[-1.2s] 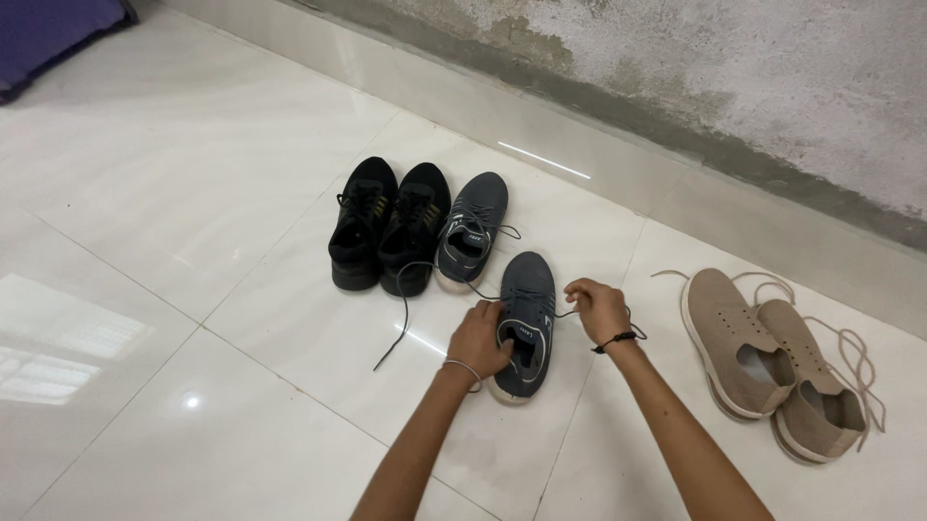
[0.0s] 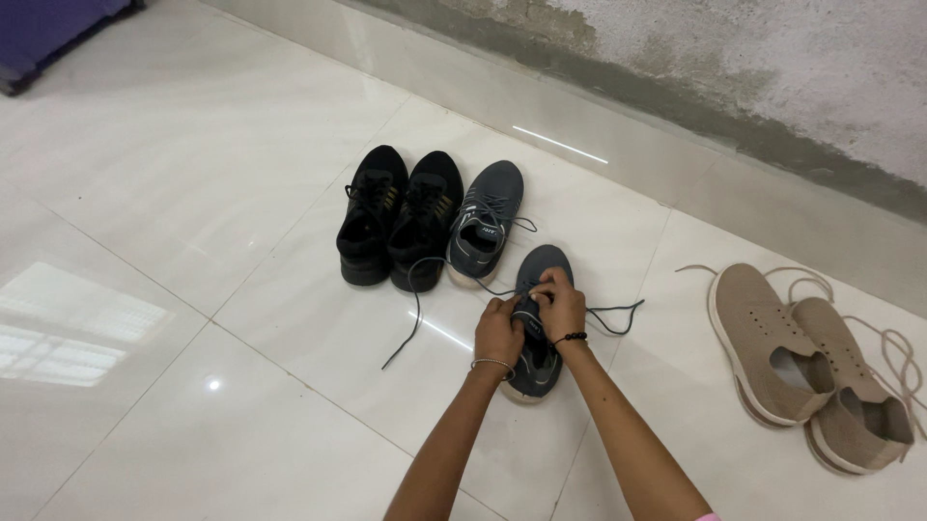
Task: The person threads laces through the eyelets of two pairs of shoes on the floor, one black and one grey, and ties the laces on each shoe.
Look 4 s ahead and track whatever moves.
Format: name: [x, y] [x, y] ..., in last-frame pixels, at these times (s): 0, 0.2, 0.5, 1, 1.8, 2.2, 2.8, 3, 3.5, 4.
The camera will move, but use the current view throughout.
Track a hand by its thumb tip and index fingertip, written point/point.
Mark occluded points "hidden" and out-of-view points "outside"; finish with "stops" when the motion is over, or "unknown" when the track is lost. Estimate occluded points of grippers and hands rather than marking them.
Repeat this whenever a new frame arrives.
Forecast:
dark grey shoelace: [524, 295] [523, 293] [523, 294] [522, 303] [520, 301] [498, 292] [422, 338] [419, 320] [451, 302] [422, 321]
left hand: [515, 320]/[518, 296] [515, 320]/[518, 295] [513, 321]/[517, 296] [518, 309]/[513, 304] [515, 311]/[510, 300] [482, 275]/[484, 273] [257, 378]/[256, 388] [277, 352]/[270, 343] [406, 304]/[407, 307] [400, 324]/[411, 316]
right hand: [537, 293]/[544, 280] [535, 293]/[544, 272] [534, 294]/[539, 262] [530, 300]/[542, 283] [530, 300]/[540, 279] [515, 365]/[513, 328] [516, 371]/[517, 335] [517, 371]/[519, 335] [519, 370]/[521, 333] [476, 349]/[475, 334]

